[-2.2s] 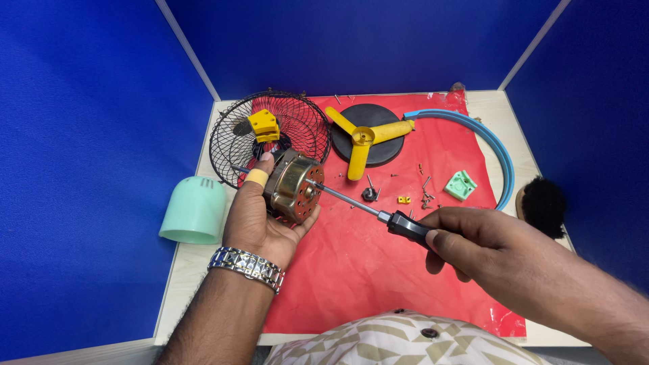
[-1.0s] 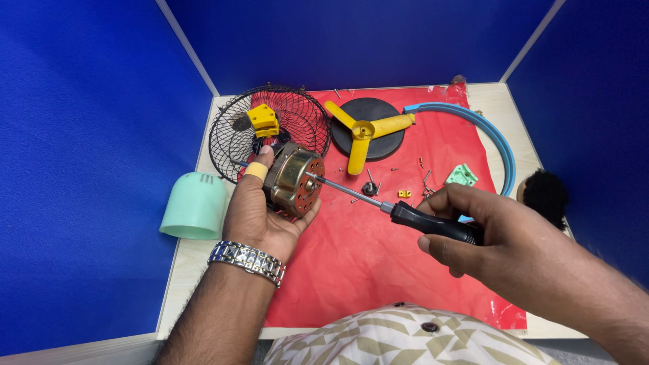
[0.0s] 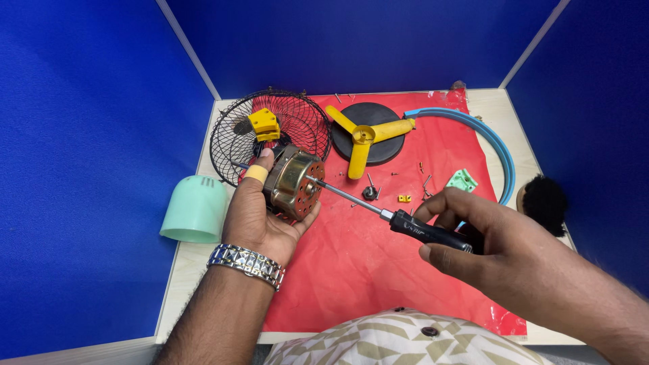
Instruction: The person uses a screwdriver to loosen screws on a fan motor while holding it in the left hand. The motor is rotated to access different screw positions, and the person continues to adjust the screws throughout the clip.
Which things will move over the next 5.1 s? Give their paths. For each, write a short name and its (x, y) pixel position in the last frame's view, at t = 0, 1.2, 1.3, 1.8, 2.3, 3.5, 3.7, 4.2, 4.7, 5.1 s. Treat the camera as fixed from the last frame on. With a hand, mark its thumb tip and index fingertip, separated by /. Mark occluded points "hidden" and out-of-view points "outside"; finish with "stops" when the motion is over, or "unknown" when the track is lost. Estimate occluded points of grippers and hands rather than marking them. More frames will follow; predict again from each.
right hand: (422, 250)/(425, 230) (431, 247)/(433, 229) (428, 239)/(429, 241) (431, 240)/(433, 240) (428, 239)/(430, 237) (430, 240)/(426, 231) (424, 249)/(430, 225) (423, 252)/(432, 231) (422, 254)/(427, 232) (425, 248)/(437, 243)

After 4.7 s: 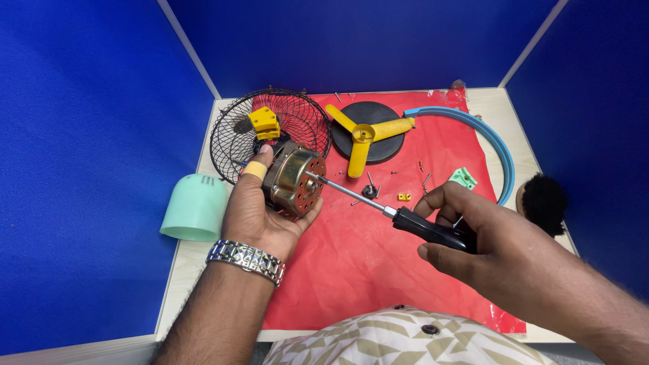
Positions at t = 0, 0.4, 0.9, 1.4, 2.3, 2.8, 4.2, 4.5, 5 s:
metal fan motor: (295, 179) (301, 184) (326, 182) (337, 183) (335, 184) (337, 186) (333, 188) stops
black-handled screwdriver: (402, 218) (410, 217) (404, 184) (403, 179) (404, 185) (401, 187) (395, 181) (385, 190) (398, 176)
long silver screw: (312, 174) (319, 177) (353, 183) (363, 188) (366, 190) (368, 192) (359, 193) stops
left hand: (263, 143)/(277, 149) (272, 152)/(291, 154) (305, 151)/(314, 151) (318, 151)/(313, 163) (315, 152)/(313, 163) (315, 154)/(311, 164) (313, 157)/(307, 169) stops
right hand: (422, 253)/(427, 231) (425, 247)/(436, 242) (380, 180)/(389, 206) (368, 190)/(379, 198) (379, 187)/(375, 204) (379, 188)/(373, 209) (366, 196)/(369, 202) (366, 177)/(356, 205) (363, 197)/(367, 198)

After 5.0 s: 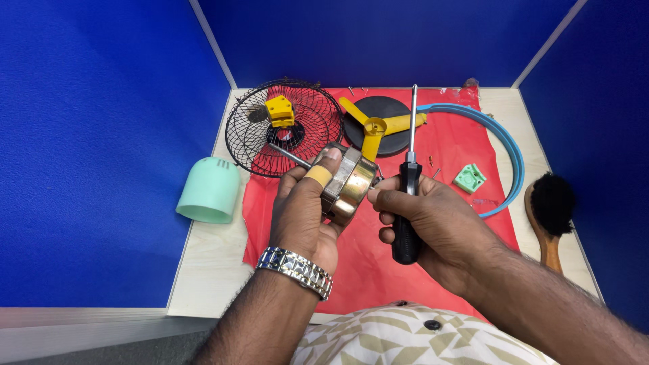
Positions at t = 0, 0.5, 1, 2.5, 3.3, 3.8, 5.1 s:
black-handled screwdriver: (411, 173) (407, 184) (404, 186) (401, 185) (397, 187) (399, 185) (404, 180)
right hand: (374, 193)/(378, 194) (382, 187)/(379, 198) (383, 185)/(373, 202) (381, 190)/(379, 201) (384, 191)/(376, 205) (383, 183)/(374, 200) (378, 191)/(377, 195)

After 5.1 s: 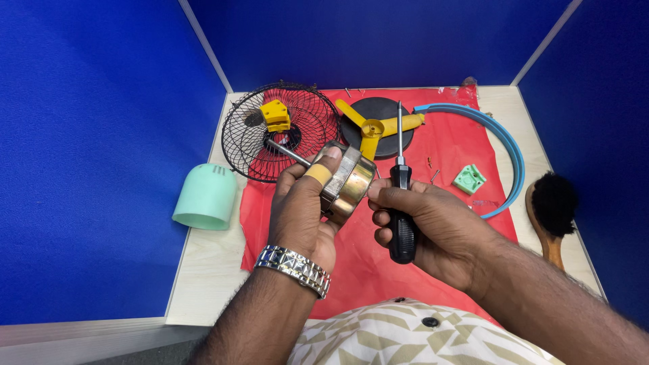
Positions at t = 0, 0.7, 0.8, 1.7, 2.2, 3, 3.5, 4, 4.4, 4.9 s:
metal fan motor: (343, 181) (343, 180) (344, 179) (334, 198) (336, 199) (369, 186) (347, 199) (330, 203) (326, 207) (324, 209)
black-handled screwdriver: (401, 177) (397, 181) (397, 186) (443, 201) (419, 185) (418, 184) (399, 188) (418, 194) (424, 200) (422, 204)
long silver screw: hidden (376, 189) (378, 190) (417, 205) hidden hidden hidden (415, 216) stops
left hand: (328, 151)/(314, 161) (328, 149)/(316, 160) (329, 149)/(318, 158) (307, 167)/(321, 171) (308, 169)/(326, 172) (339, 153)/(361, 165) (319, 161)/(347, 170) (301, 167)/(319, 172) (302, 169)/(320, 174) (304, 171)/(317, 180)
right hand: (376, 189)/(375, 194) (386, 175)/(377, 192) (383, 180)/(373, 203) (425, 204)/(422, 204) (392, 191)/(391, 187) (393, 165)/(388, 189) (384, 195)/(406, 197) (455, 213)/(442, 188) (466, 212)/(454, 196) (463, 229)/(455, 215)

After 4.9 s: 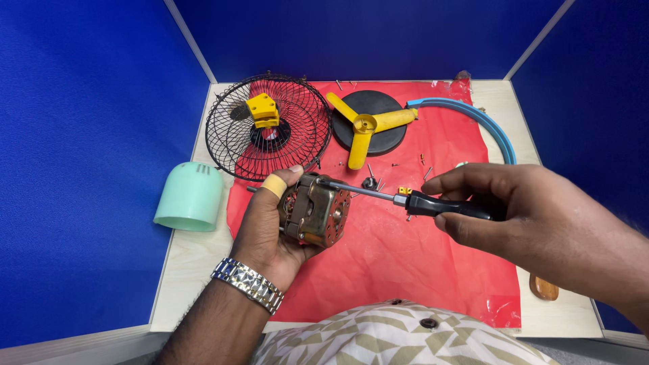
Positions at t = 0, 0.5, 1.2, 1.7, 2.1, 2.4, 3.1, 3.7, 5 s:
black-handled screwdriver: (416, 203) (414, 192) (411, 196) (413, 198) (411, 198) (405, 199) (405, 201) (400, 192) (404, 195)
left hand: (294, 170)/(307, 179) (292, 169)/(306, 179) (292, 178)/(304, 186) (294, 178)/(305, 186) (292, 179)/(304, 187) (288, 179)/(301, 187) (287, 179)/(299, 187) (281, 175)/(300, 183) (283, 174)/(303, 184)
right hand: (457, 228)/(448, 213) (445, 218)/(442, 190) (459, 213)/(456, 208) (452, 226)/(455, 207) (455, 209)/(455, 210) (447, 222)/(446, 206) (442, 220)/(444, 211) (445, 219)/(438, 197) (446, 211)/(447, 211)

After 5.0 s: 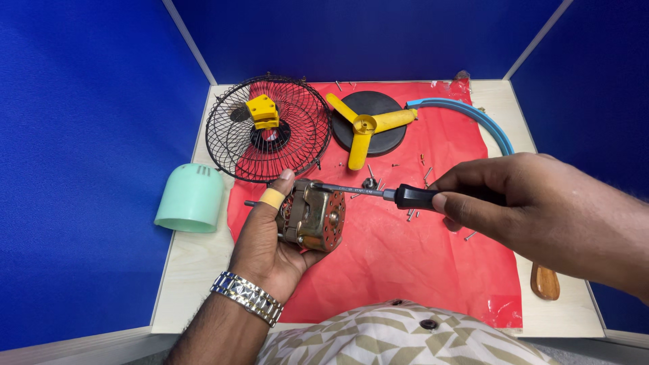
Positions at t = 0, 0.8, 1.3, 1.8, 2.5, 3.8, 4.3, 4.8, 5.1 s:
right hand: (448, 213)/(449, 213) (435, 217)/(427, 174) (437, 230)/(430, 199) (438, 230)/(431, 200) (428, 224)/(417, 189) (449, 216)/(443, 208) (447, 215)/(442, 206) (450, 221)/(446, 209) (438, 226)/(435, 196)

